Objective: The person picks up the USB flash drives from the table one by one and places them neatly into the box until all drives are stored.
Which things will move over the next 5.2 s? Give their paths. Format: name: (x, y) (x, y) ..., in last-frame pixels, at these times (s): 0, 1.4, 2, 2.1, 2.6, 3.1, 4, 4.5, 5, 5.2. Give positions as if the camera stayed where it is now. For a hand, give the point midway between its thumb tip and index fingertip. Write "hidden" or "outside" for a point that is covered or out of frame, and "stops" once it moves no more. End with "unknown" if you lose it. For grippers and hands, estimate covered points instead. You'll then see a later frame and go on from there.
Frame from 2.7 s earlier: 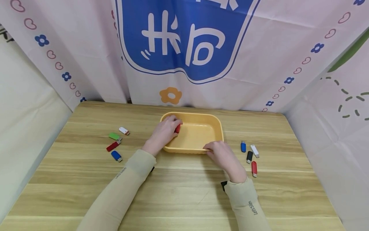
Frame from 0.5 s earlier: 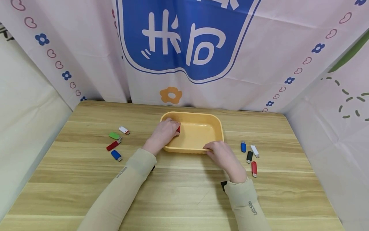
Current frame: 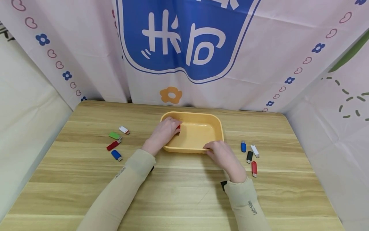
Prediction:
blue USB flash drive: (116, 155) (116, 155) (116, 155) (116, 155) (116, 155) (117, 155) (121, 154) (126, 150) (132, 140) (134, 138)
left hand: (176, 126) (163, 136) (133, 135) (128, 137) (122, 150) (119, 157) (119, 157) (124, 151) (131, 141) (133, 138)

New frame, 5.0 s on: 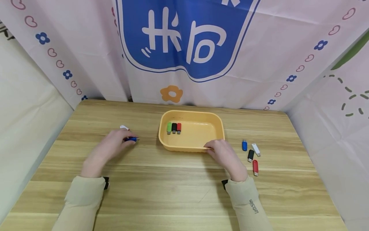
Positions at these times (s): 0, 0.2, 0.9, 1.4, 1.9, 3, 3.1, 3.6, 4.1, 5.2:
blue USB flash drive: (133, 139) (134, 137) (153, 128) (168, 128) (179, 127) (188, 126) (189, 127) (188, 129) (187, 129) (184, 129)
left hand: (132, 140) (134, 137) (151, 130) (166, 130) (178, 127) (185, 127) (186, 127) (186, 129) (185, 130) (180, 128)

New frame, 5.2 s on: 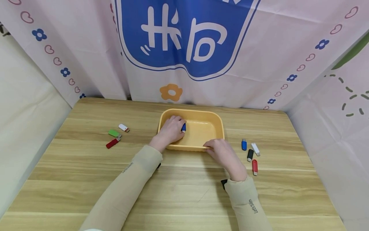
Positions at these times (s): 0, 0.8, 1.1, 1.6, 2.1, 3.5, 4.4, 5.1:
left hand: (180, 127) (180, 127) (181, 126) (182, 123) (180, 127) (118, 121) (109, 140) (111, 144)

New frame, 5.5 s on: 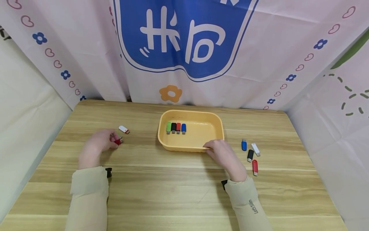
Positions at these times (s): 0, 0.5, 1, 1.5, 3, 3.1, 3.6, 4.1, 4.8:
dark red USB flash drive: (118, 141) (118, 134) (122, 131) (130, 126) (157, 122) (160, 123) (172, 123) (183, 126) (189, 126)
left hand: (113, 143) (117, 136) (122, 133) (129, 127) (156, 122) (158, 123) (170, 124) (180, 127) (186, 127)

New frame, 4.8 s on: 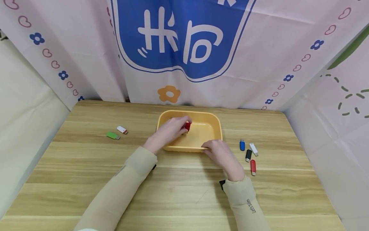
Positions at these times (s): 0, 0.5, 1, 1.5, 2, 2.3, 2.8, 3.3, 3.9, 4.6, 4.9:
left hand: (185, 127) (184, 130) (185, 128) (184, 128) (184, 128) (184, 129) (184, 128) (185, 125) (175, 125) (151, 121) (138, 120)

